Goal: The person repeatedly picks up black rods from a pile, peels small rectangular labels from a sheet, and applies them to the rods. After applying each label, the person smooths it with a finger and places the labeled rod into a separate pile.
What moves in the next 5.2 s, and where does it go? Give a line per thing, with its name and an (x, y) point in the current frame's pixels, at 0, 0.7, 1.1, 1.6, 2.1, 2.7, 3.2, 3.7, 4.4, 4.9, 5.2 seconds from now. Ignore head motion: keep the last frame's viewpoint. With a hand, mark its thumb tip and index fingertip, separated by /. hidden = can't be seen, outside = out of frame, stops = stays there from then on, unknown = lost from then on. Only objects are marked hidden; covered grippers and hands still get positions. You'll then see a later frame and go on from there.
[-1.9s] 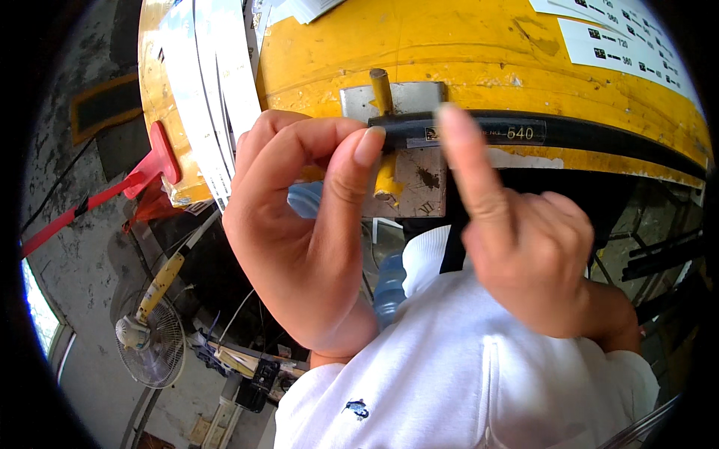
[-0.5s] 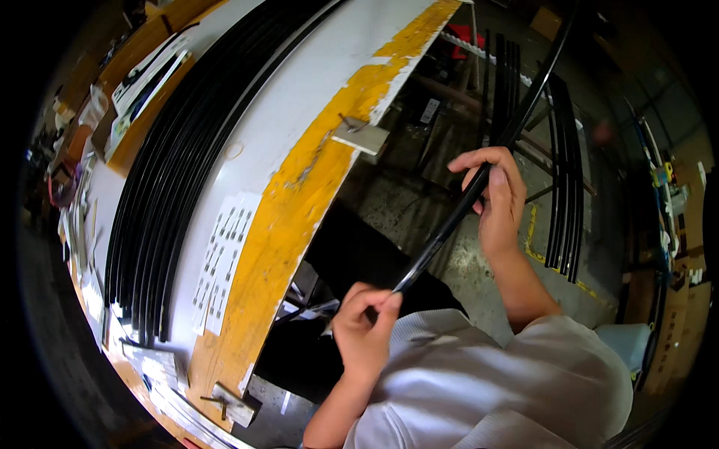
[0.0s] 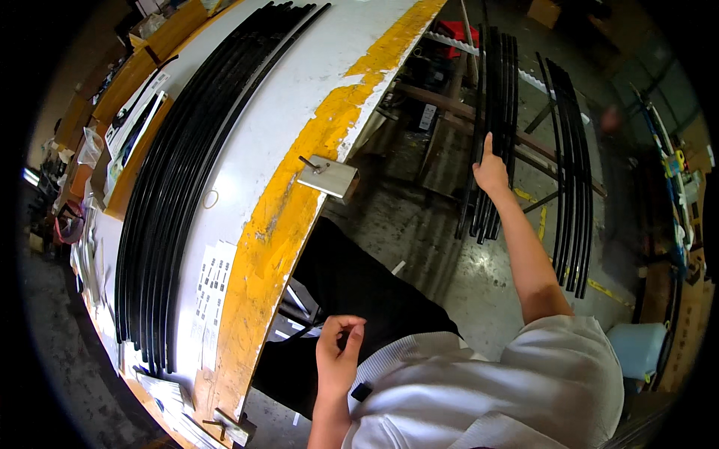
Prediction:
bunch of white label strips: (191, 432) (191, 432) (191, 432) (191, 432) (198, 423) (199, 418) (189, 425) stops
white label strip: (217, 309) (217, 309) (217, 309) (217, 309) (217, 309) (217, 309) (217, 309) (217, 309) (228, 314) (151, 339) (180, 426)
left hand: (360, 329)/(361, 324) (323, 389)/(325, 351) outside (225, 439)/outside (219, 429)/(209, 439) (217, 429)/(211, 437) (188, 426)/(189, 431) (178, 420)/(164, 421) (230, 344)/(212, 336) (185, 394)/(178, 392) (198, 439)/(195, 442)
right hand: (477, 164)/(494, 132) (465, 130)/(467, 120) (296, 162)/(286, 157) (221, 226)/(212, 225) (223, 234)/(216, 232) (223, 252)/(219, 250) (227, 251)/(222, 248) (223, 252)/(210, 247) (245, 275)/(219, 265) (228, 217)/(218, 224) (216, 251)/(211, 253)

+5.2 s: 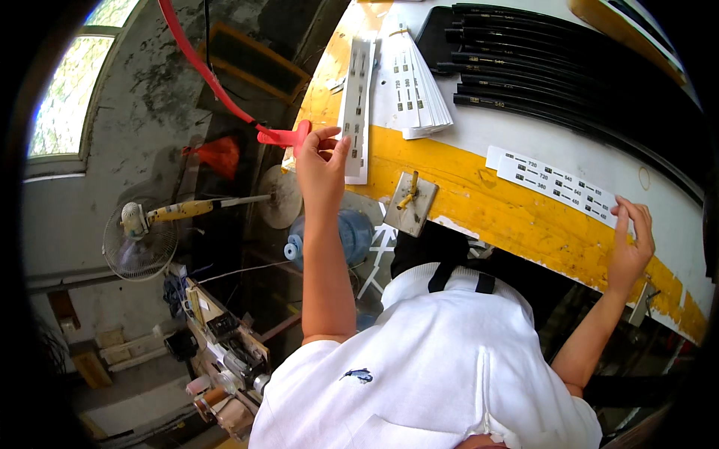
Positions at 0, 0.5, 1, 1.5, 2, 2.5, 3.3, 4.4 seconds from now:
black rod: (595, 132) (620, 145) (584, 183) (555, 229) (549, 234) (546, 238) (540, 234) (561, 257)
white label strip: (355, 107) (359, 145) (359, 145) (359, 145) (359, 145) (359, 145) (359, 145) hidden
left hand: (348, 137)/(337, 130) (424, 147)/(428, 136) (533, 187)/(552, 155) (513, 221)/(527, 210) (507, 229)/(517, 214) (503, 233)/(510, 218) (531, 249)/(536, 234) (538, 254)/(542, 213)
right hand: (622, 210)/(619, 202) (650, 172)/(652, 151) (665, 220)/(666, 196) (640, 274)/(643, 262) (642, 281)/(645, 264) (633, 289)/(634, 269) (628, 287)/(631, 269) (609, 237)/(613, 223)

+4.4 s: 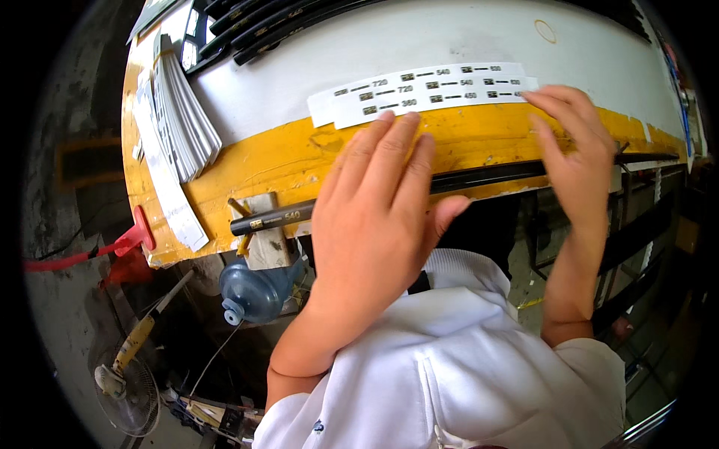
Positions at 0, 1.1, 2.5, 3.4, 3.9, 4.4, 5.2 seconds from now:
small clear label with gold print: hidden (448, 86) (454, 89) (383, 257) (305, 263) (290, 218) (293, 219)
left hand: (453, 199)/(426, 143) (470, 196)/(426, 111) (471, 191)/(427, 119) (337, 267)/(329, 265) (268, 271)/(257, 281) (260, 227)/(249, 237) (264, 225)/(248, 242)
right hand: (540, 119)/(537, 99) (480, 93)/(483, 72) (479, 81)/(477, 89) (436, 239)/(447, 230) (350, 263)/(339, 256) (324, 213)/(302, 204) (326, 219)/(296, 204)

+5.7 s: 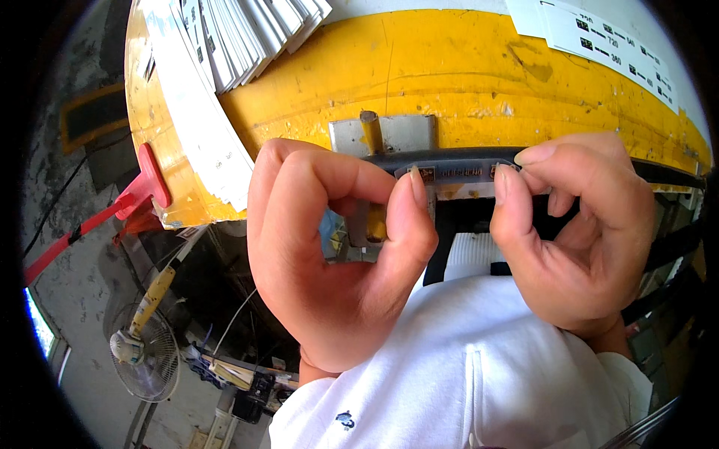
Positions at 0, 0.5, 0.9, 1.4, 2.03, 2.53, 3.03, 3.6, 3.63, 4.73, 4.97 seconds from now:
black rod: (539, 158) (539, 158) (539, 158) (539, 158) (539, 158) (539, 158) (539, 158) (570, 173) (569, 172) (576, 168) (577, 167)
small clear label with gold print: (458, 172) (458, 172) (458, 172) (459, 173) (458, 173) (461, 171) (467, 169) (456, 159) (456, 159) (452, 157) (452, 171)
right hand: (507, 179)/(523, 154) (508, 184)/(521, 158) (506, 186)/(526, 161) (506, 190)/(519, 168) (507, 191)/(517, 161) (526, 194)/(532, 124) (492, 224)/(452, 155) (506, 220)/(465, 143) (505, 218)/(463, 143) (518, 211)/(484, 127) (604, 191)/(613, 143)

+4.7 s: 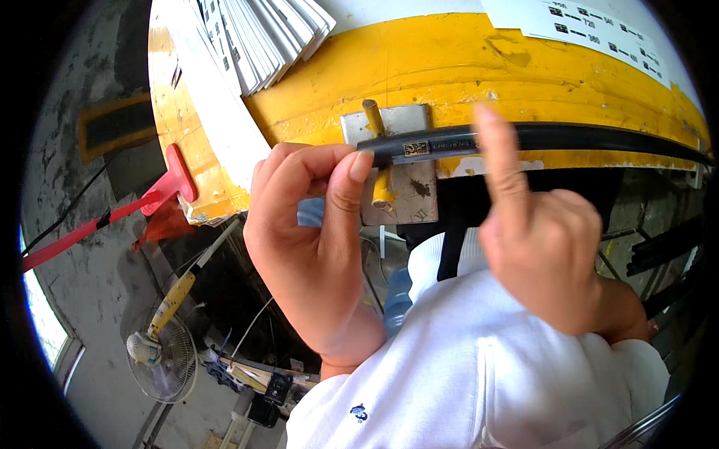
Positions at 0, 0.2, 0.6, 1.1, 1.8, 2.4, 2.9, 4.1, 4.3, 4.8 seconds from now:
black rod: (556, 136) (565, 142) hidden (683, 247) hidden hidden hidden hidden hidden hidden
black rod: hidden hidden hidden hidden hidden hidden hidden (625, 113) (610, 121) (605, 119)
left hand: (366, 159)/(354, 169) (357, 171)/(346, 183) (526, 333)/(480, 309) (615, 283)/(619, 280) unknown
right hand: (519, 193)/(475, 113) (600, 168)/(598, 117) unknown

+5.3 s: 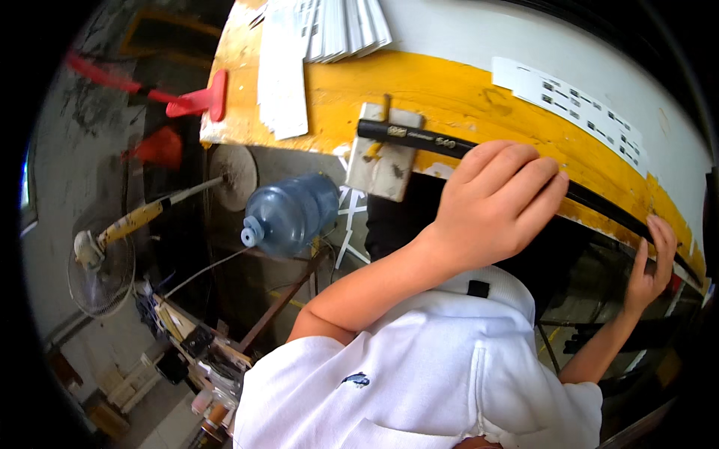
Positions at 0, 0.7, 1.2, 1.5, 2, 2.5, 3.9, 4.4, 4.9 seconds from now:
black rod: (573, 191) (596, 206) stops
white label strip: (581, 113) (581, 113) (574, 121) (575, 126) (580, 132) (601, 127) (572, 122) stops
left hand: (539, 198)/(560, 174) (585, 226)/(579, 135) (580, 217)/(573, 137) (577, 164)/(587, 129) (568, 144)/(583, 115) (599, 142)/(600, 128) (572, 211)/(562, 129) stops
right hand: (645, 235)/(648, 219) (612, 161)/(618, 142) (608, 161)/(618, 143) (609, 161)/(623, 150) (606, 160)/(621, 151) (637, 165)/(636, 143) (598, 152)/(604, 135) (599, 149)/(607, 131) (604, 139)/(614, 136)

